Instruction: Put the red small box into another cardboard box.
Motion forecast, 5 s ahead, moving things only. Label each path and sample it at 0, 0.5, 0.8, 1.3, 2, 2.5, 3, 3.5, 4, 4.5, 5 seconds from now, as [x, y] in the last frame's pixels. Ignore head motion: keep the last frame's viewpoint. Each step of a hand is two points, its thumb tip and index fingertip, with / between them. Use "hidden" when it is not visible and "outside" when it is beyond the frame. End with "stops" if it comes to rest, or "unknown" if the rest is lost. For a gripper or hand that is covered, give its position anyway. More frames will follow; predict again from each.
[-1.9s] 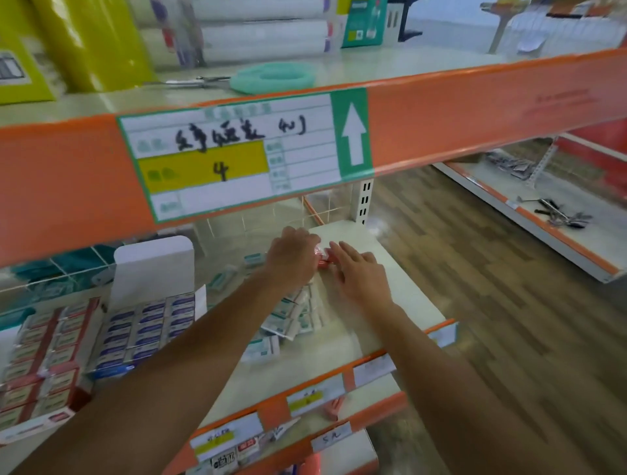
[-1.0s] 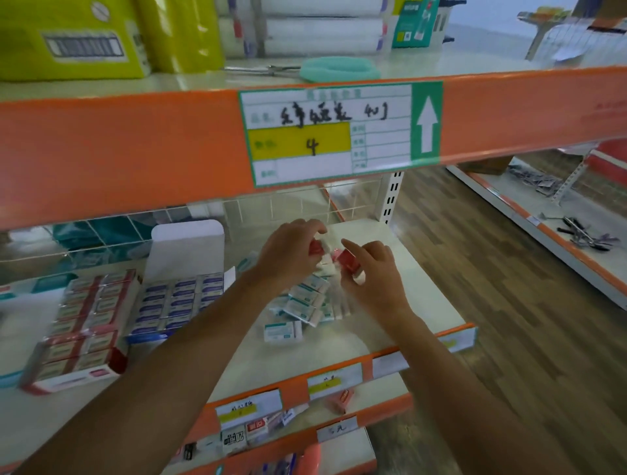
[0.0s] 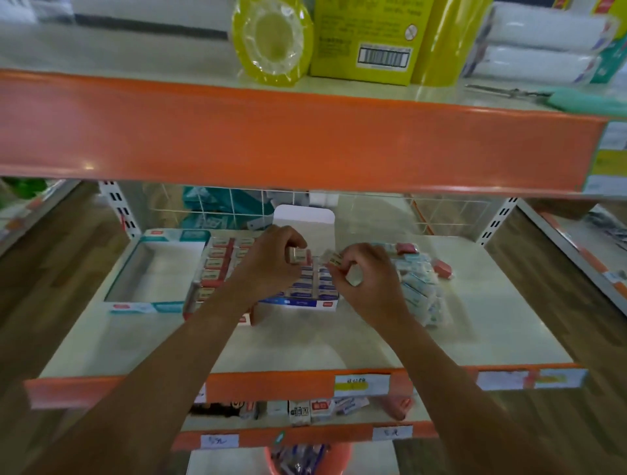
small red box: [300, 256] [243, 261] [221, 271] [209, 289] [206, 291] [208, 291] [209, 286] [209, 280] stops
small red box: [334, 261] [280, 260] [251, 262] [229, 270] [236, 289] [234, 293] [239, 282] stops
left hand: [300, 269]/[304, 247] [253, 267]/[255, 254] [228, 279]/[227, 260] [218, 299]/[220, 275] [209, 292]/[216, 274] [215, 288]/[219, 276] [223, 272]/[227, 262] [317, 255]/[320, 245] [399, 253]/[396, 252] [429, 240]/[426, 238] [416, 248]/[419, 247]
right hand: [332, 267]/[348, 270] [276, 268]/[285, 258] [248, 277]/[251, 252] [232, 282]/[235, 259] [230, 294]/[233, 276] [228, 293]/[235, 282] [243, 278]/[246, 258] [337, 274]/[338, 257] [424, 278]/[424, 262] [452, 275]/[447, 269] [448, 272]/[450, 268]

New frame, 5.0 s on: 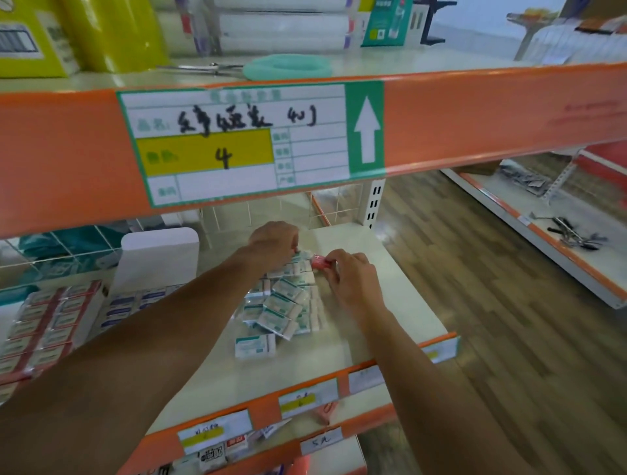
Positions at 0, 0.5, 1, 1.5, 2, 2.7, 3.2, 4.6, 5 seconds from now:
small red box: [289, 243] [291, 239] [240, 240] [135, 279] [48, 320] outside outside stops
small red box: [319, 261] [328, 256] [282, 261] [200, 279] [102, 315] [24, 369] [40, 372] [36, 379] [42, 375]
left hand: [292, 248]/[296, 246] [295, 240]/[293, 229] [248, 245]/[251, 223] [149, 289]/[129, 271] [53, 328]/[60, 307] outside/[15, 368] outside/[8, 372] outside outside
right hand: [323, 267]/[327, 262] [331, 266]/[331, 256] [283, 269]/[273, 245] [191, 290]/[201, 275] [100, 326]/[112, 319] [6, 387]/outside [25, 391]/[14, 367] [34, 391]/[29, 369] [28, 387]/[29, 362]

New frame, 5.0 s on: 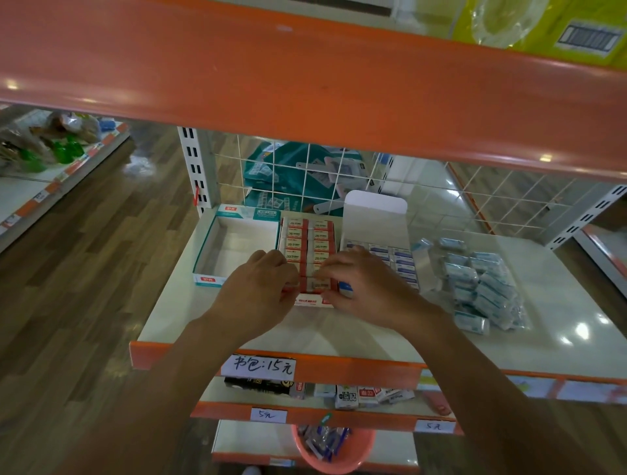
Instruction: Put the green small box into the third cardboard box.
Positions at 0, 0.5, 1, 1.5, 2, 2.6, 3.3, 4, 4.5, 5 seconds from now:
small green and white box: hidden hidden [483, 323] [482, 326] [460, 292] [312, 248] [236, 232] [233, 242] stops
small green and white box: hidden hidden [493, 309] [484, 311] [474, 278] [359, 249] [278, 234] [255, 230] [255, 231] [263, 237]
left hand: [297, 290]/[294, 285] [413, 273]/[410, 264] [482, 314]/[473, 302] [475, 327]/[479, 315] [459, 299]/[461, 277] [323, 248]/[325, 229] [241, 238]/[246, 220] [233, 249]/[241, 236] [241, 249]/[239, 239] [231, 251]/[239, 235]
right hand: [320, 291]/[312, 272] [427, 286]/[422, 261] [496, 313]/[488, 313] [486, 331]/[490, 310] [469, 290]/[469, 263] [343, 255]/[360, 249] [270, 243]/[277, 226] [254, 235]/[261, 229] [254, 230]/[258, 222] [270, 235]/[273, 219]

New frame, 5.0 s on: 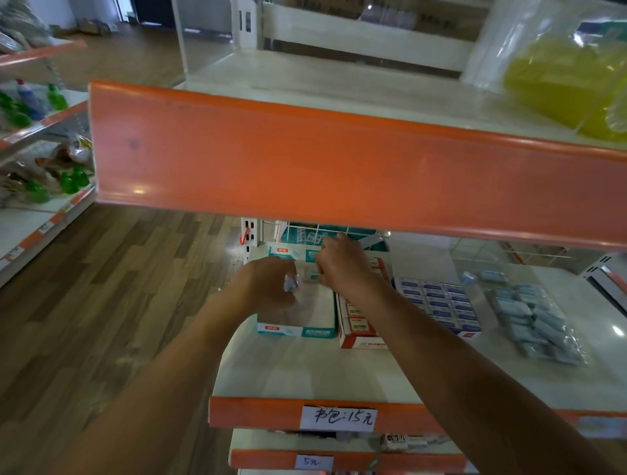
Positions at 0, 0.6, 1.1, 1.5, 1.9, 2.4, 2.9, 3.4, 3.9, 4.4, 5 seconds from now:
small green and white box: hidden hidden hidden hidden hidden hidden hidden hidden hidden [499, 292] [407, 280]
small green and white box: hidden hidden hidden hidden hidden hidden hidden [552, 329] [551, 330] [540, 306] [456, 290]
left hand: [292, 293]/[297, 276] [279, 278]/[283, 265] [290, 266]/[288, 261] [291, 269]/[292, 265] [289, 267]/[289, 264] [351, 266]/[350, 257] [499, 304]/[493, 295] [545, 318]/[539, 302] [534, 314]/[530, 299] [503, 294]/[493, 283] [416, 281]/[408, 275]
right hand: [321, 274]/[322, 257] [319, 276]/[324, 265] [318, 276]/[322, 264] [316, 273]/[322, 264] [316, 275]/[323, 256] [359, 280]/[361, 266] [495, 326]/[496, 306] [564, 345]/[557, 332] [549, 333]/[551, 320] [530, 313]/[524, 290] [441, 293]/[455, 282]

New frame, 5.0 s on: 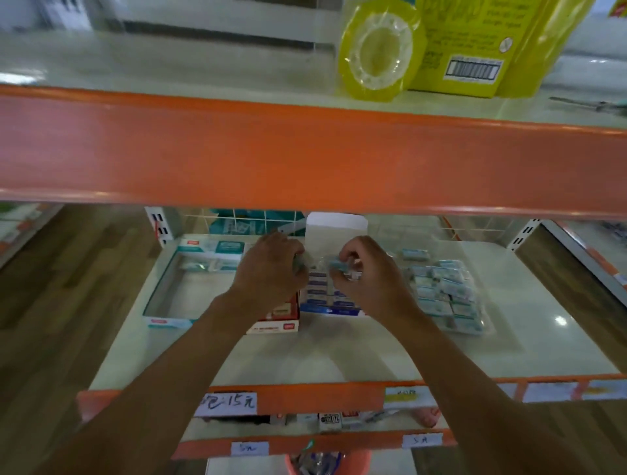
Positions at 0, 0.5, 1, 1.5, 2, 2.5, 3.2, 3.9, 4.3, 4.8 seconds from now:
small green and white box: [300, 262] [231, 261] [189, 262] [188, 278] [188, 271] [188, 265] [190, 276] stops
small green and white box: [342, 268] [277, 260] [226, 262] [205, 266] [209, 272] [214, 274] [216, 276] [215, 273] [226, 275] [226, 275]
left hand: [307, 263]/[302, 257] [238, 259]/[236, 259] [192, 260]/[194, 253] [193, 280]/[183, 282] [196, 288]/[188, 281] [185, 272]/[192, 254] [179, 272]/[183, 266] [186, 268]/[189, 269] [218, 255]/[219, 246] [366, 270]/[364, 265]
right hand: [332, 273]/[343, 261] [270, 270]/[271, 240] [225, 267]/[227, 250] [206, 278]/[207, 259] [209, 275]/[211, 270] [210, 276]/[216, 267] [212, 277]/[215, 271] [212, 273]/[215, 267] [247, 254]/[247, 238] [387, 281]/[387, 257]

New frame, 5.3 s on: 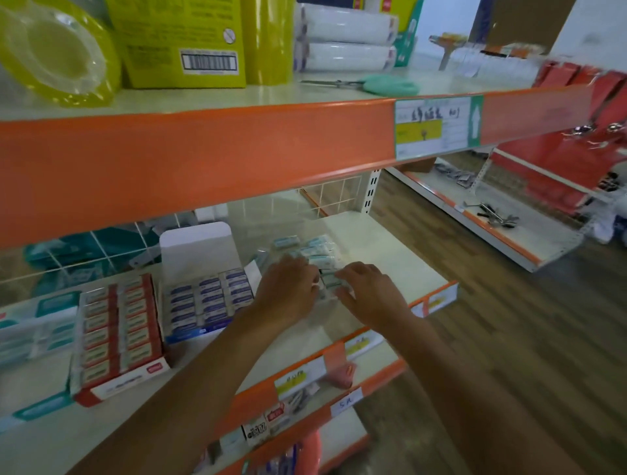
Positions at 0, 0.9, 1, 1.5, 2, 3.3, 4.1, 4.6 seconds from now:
small green and white box: hidden [320, 302] [317, 312] [259, 283] [139, 305] outside outside outside
small green and white box: [334, 281] [336, 285] [333, 282] [291, 265] [198, 276] [54, 350] [50, 351] [47, 353]
left hand: [320, 278]/[317, 273] [321, 307]/[315, 301] [323, 315]/[314, 297] [261, 289]/[254, 280] [150, 307]/[140, 303] outside outside outside
right hand: [337, 289]/[337, 275] [337, 296]/[338, 276] [333, 295]/[332, 275] [285, 275]/[281, 253] [194, 294]/[181, 259] [45, 364]/[35, 345] [38, 361]/[54, 346] [37, 365]/[52, 351]

